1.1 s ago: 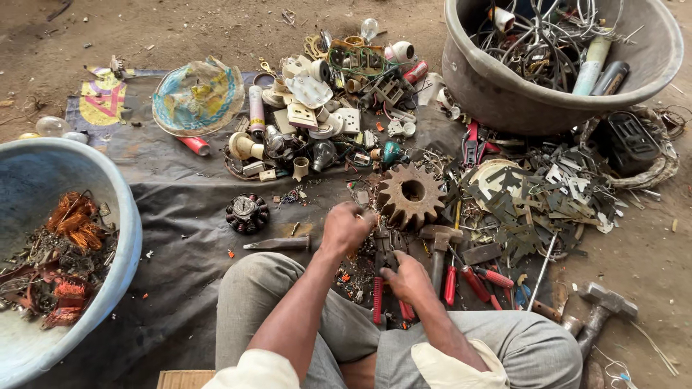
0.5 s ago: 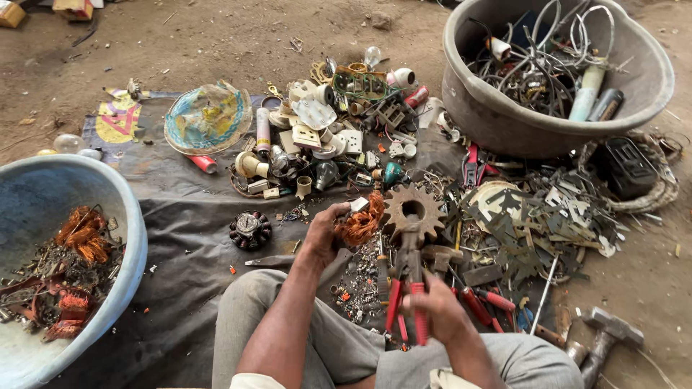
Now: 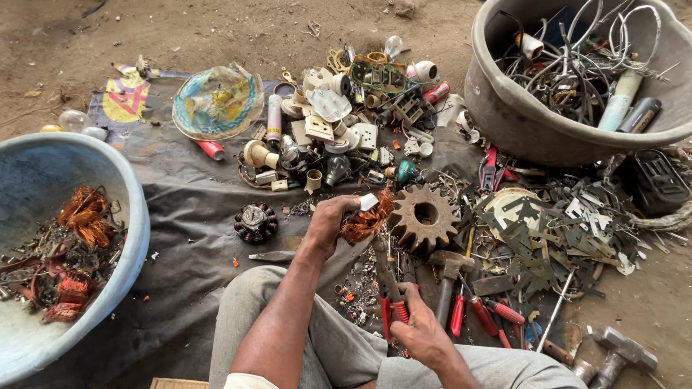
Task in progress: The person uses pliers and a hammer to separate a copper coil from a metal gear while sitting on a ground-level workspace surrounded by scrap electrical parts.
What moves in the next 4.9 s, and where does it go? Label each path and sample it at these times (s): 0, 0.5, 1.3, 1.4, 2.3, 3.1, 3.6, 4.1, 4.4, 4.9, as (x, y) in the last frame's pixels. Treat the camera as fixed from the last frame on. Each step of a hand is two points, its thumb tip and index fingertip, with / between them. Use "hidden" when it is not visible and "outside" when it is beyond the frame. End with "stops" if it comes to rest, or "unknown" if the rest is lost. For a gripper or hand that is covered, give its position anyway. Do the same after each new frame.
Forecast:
red-handled pliers: (390, 290) (390, 287) (391, 282) (391, 282) (392, 279) (392, 277) (389, 276) (378, 269) (383, 276) (379, 279)
copper wire coil on metal core: (364, 220) (368, 225) (372, 228) (370, 230) (370, 224) (372, 229) (372, 225) (362, 215) (359, 213) (346, 215)
left hand: (354, 202)/(363, 199) (361, 206)/(368, 207) (364, 210)/(370, 215) (360, 209)/(367, 214) (359, 205)/(367, 211) (367, 212)/(372, 216) (368, 208)/(360, 211) (344, 200)/(347, 212) (340, 197)/(342, 208) (322, 200)/(332, 206)
right hand: (395, 323)/(391, 293) (396, 320)/(393, 292) (375, 289)/(385, 307) (380, 286)/(387, 299) (377, 283)/(388, 297) (377, 289)/(385, 292) (377, 277)/(385, 284) (380, 283)/(393, 263) (373, 287)/(382, 277) (382, 291)/(387, 266)

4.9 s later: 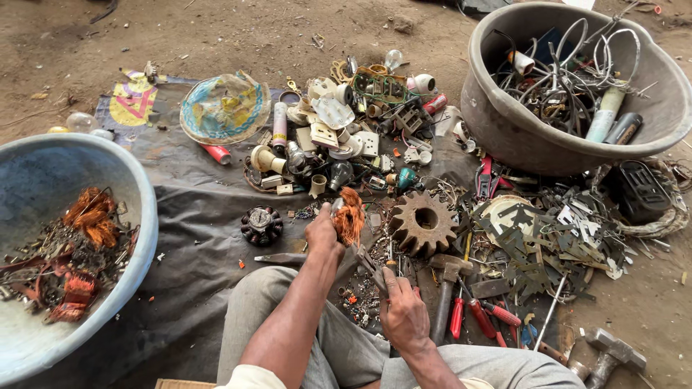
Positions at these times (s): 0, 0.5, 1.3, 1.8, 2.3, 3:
red-handled pliers: (379, 280) (379, 282) (384, 280) (379, 283) (386, 282) (391, 288)
copper wire coil on metal core: (347, 218) (341, 206) (351, 217) (352, 218) (360, 225) (353, 221)
left hand: (325, 203)/(334, 209) (318, 194)/(322, 204) (335, 196)/(352, 200) (339, 197)/(346, 202) (347, 208)/(354, 210) (343, 201)/(352, 207)
right hand: (382, 292)/(387, 268) (374, 297)/(377, 291) (391, 315)/(388, 294) (390, 318)/(386, 299) (393, 314)/(388, 297) (400, 321)/(387, 298)

